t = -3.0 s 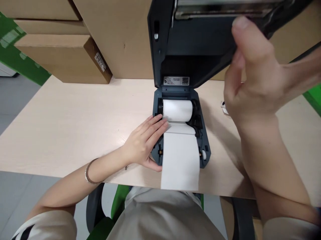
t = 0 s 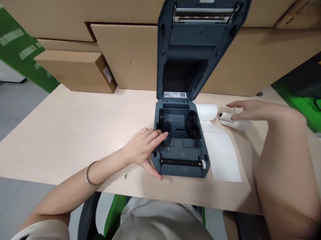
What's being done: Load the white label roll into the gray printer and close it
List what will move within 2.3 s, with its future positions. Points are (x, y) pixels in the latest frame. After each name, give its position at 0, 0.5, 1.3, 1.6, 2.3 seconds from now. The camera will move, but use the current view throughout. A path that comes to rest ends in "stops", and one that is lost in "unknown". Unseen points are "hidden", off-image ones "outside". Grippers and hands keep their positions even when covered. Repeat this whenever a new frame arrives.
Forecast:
small white label roll: (231, 120) (211, 123) (173, 130) (175, 123) (173, 130)

